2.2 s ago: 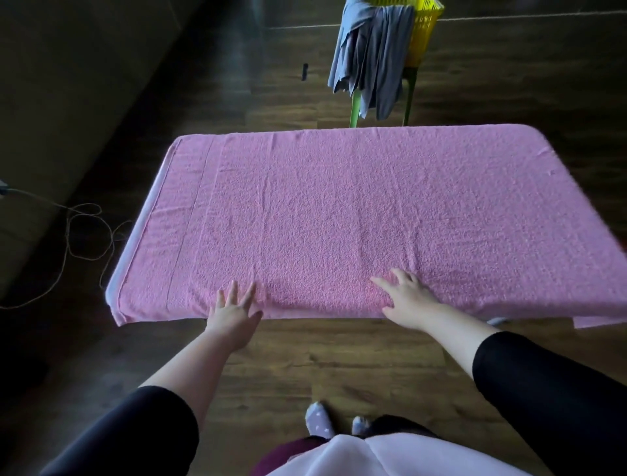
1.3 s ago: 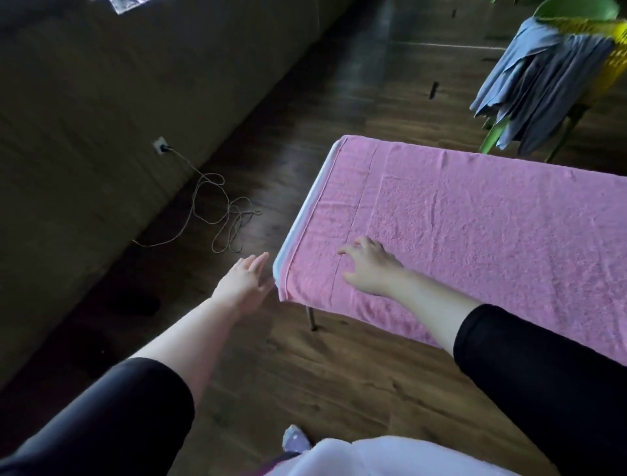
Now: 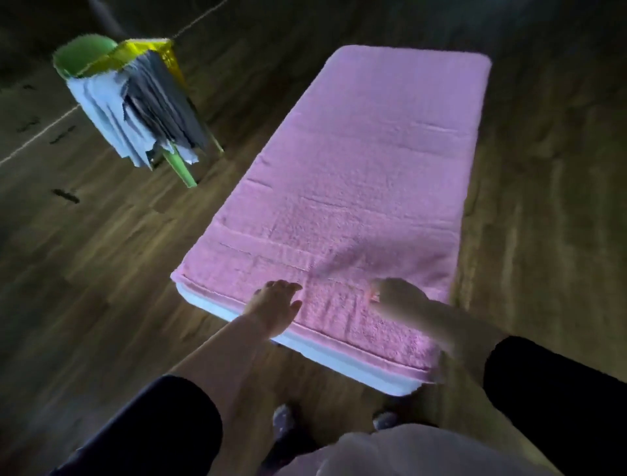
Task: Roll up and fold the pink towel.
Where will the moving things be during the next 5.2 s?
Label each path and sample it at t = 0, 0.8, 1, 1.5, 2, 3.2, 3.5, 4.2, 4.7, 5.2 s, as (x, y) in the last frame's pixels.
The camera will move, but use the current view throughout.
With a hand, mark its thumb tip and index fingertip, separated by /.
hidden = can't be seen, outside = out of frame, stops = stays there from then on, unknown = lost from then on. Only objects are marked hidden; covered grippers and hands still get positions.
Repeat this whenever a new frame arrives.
pink towel: (367, 177) (350, 189) (354, 189) (349, 188) (348, 187) (357, 191) (356, 194) (357, 191) (354, 187) (352, 186)
left hand: (301, 296)/(300, 282) (288, 332)/(291, 325) (295, 317)/(295, 309) (314, 333)/(329, 316) (319, 333)/(329, 317) (198, 301)/(212, 280) (180, 277)/(198, 265) (201, 297)/(223, 281) (225, 274)/(241, 261) (266, 298)/(279, 282)
right hand: (373, 300)/(369, 301) (362, 389)/(367, 367) (370, 368)/(368, 359) (393, 365)/(392, 358) (448, 374)/(437, 370) (296, 321)/(300, 298) (297, 330)/(305, 309) (341, 355)/(347, 335) (369, 331)/(372, 326) (419, 352)/(411, 338)

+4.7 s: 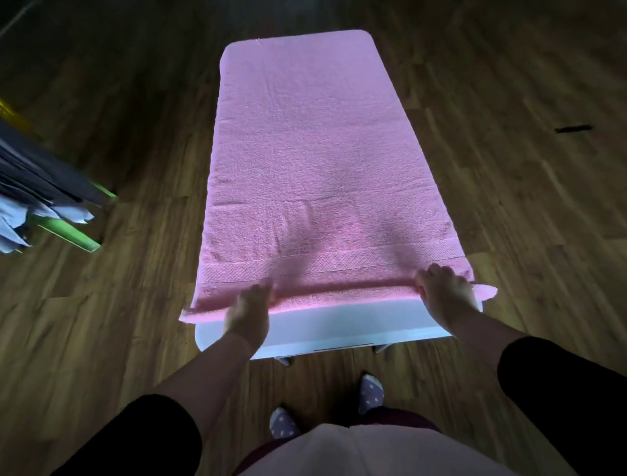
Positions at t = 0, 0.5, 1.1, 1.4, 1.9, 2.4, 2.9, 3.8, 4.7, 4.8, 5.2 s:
pink towel: (315, 177) (321, 175) (328, 171) (325, 174) (317, 173) (315, 174) (325, 168) (331, 167) (325, 164) (321, 165) (314, 166)
left hand: (258, 308)/(267, 287) (315, 311)/(317, 289) (311, 309)/(313, 291) (294, 315)/(294, 287) (202, 323)/(215, 295) (250, 340)/(260, 304) (248, 288)/(247, 284) (308, 284)/(295, 272) (216, 314)/(230, 291) (202, 309)/(215, 291) (194, 286)/(191, 286)
right hand: (425, 291)/(424, 285) (472, 286)/(455, 280) (468, 267)/(448, 266) (378, 300)/(363, 290) (357, 310)/(347, 286) (407, 320)/(400, 298) (430, 268)/(433, 265) (464, 266)/(457, 271) (401, 281)/(392, 261) (400, 281)/(392, 260) (407, 280)/(391, 258)

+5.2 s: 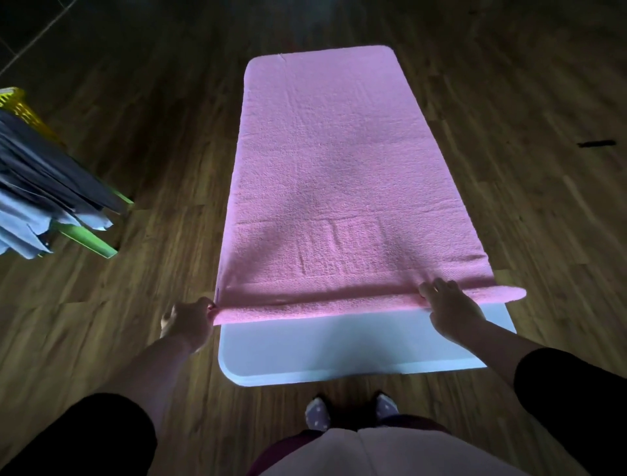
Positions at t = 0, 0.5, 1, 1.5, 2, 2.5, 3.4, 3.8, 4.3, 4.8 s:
pink towel: (343, 186) (342, 185) (344, 177) (347, 175) (346, 173) stops
left hand: (219, 306)/(215, 306) (270, 337)/(275, 313) (274, 307)/(267, 291) (274, 283)/(265, 282) (265, 299)/(269, 277) (273, 272)/(274, 263) (280, 278)/(277, 255) (279, 270)/(275, 261) (292, 270)/(287, 260) (288, 271)/(288, 251)
right hand: (438, 307)/(420, 282) (468, 319)/(459, 303) (457, 290)/(453, 274) (462, 273)/(461, 273) (469, 292)/(459, 277) (457, 264)/(445, 252) (449, 263)/(441, 247) (456, 246)/(445, 241) (442, 261)/(443, 258) (446, 253)/(438, 246)

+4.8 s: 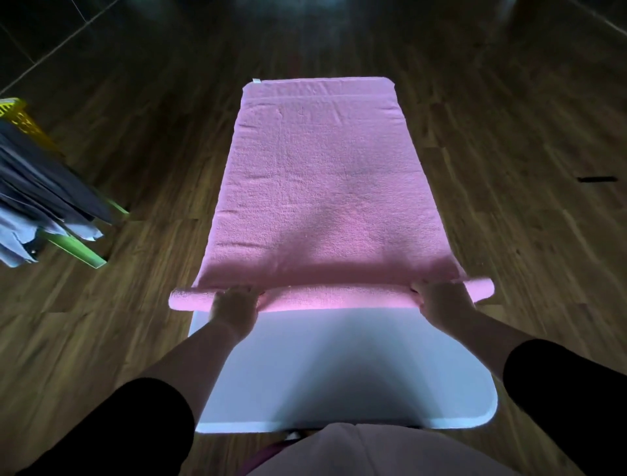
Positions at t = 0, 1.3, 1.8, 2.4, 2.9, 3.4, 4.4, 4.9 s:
pink towel: (326, 204) (326, 215) (325, 222) (327, 230) (327, 235) (326, 238) stops
left hand: (257, 307)/(261, 285) (270, 316)/(268, 286) (274, 299)/(267, 286) (267, 296)/(265, 285) (277, 306)/(271, 294) (270, 321)/(269, 314) (278, 309)/(273, 283) (292, 308)/(281, 282)
right hand: (424, 299)/(417, 290) (416, 309)/(415, 286) (415, 287)/(417, 277) (414, 295)/(417, 286) (416, 298)/(419, 278) (407, 306)/(417, 305) (411, 307)/(412, 283) (407, 304)/(412, 282)

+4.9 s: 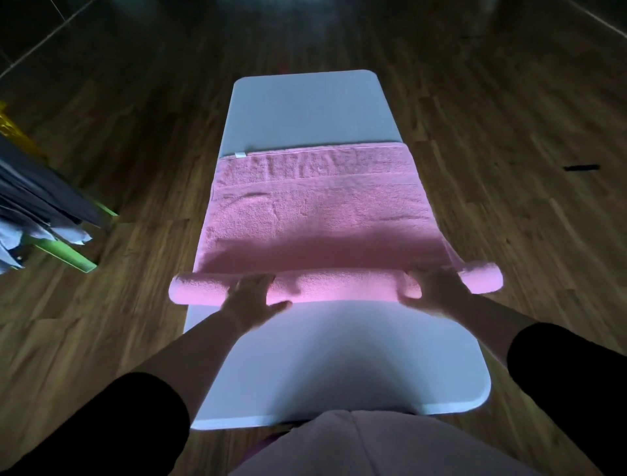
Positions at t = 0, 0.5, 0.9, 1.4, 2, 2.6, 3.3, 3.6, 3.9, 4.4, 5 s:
pink towel: (321, 236) (319, 240) (317, 249) (320, 245) (322, 249) (325, 252) (326, 255) (328, 264) (328, 262) (329, 288) (330, 293)
left hand: (287, 303)/(275, 277) (247, 303)/(244, 285) (251, 308)/(244, 293) (267, 312)/(262, 283) (265, 309)/(258, 277) (270, 281)/(265, 268) (284, 288)/(273, 267) (279, 292)/(272, 288) (282, 281)/(273, 260) (280, 288)/(270, 274) (273, 295)/(273, 281)
right hand: (401, 294)/(405, 272) (388, 299)/(383, 274) (389, 310)/(387, 292) (398, 304)/(400, 276) (398, 299)/(395, 269) (399, 277)/(403, 259) (394, 289)/(397, 266) (399, 292)/(399, 282) (392, 278)/(395, 260) (399, 281)/(398, 267) (411, 289)/(400, 271)

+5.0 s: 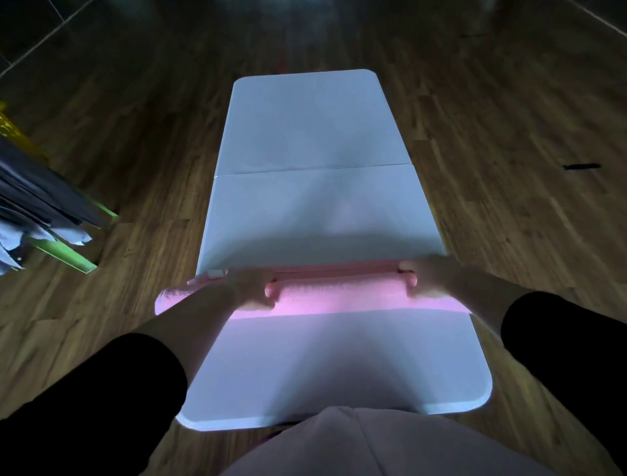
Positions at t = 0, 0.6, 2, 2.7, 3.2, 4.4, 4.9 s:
pink towel: (331, 292) (328, 245) (343, 356) (327, 344) (310, 350) (294, 324) (100, 402)
left hand: (274, 295)/(274, 281) (260, 252)/(263, 229) (291, 334)/(300, 301) (282, 340)/(277, 307) (271, 371)/(249, 325) (267, 378)/(246, 312) (70, 469)/(43, 413)
right hand: (412, 289)/(401, 271) (396, 244)/(402, 221) (378, 301)/(359, 274) (324, 304)/(301, 273) (285, 323)/(261, 316) (347, 325)/(305, 277) (168, 390)/(113, 343)

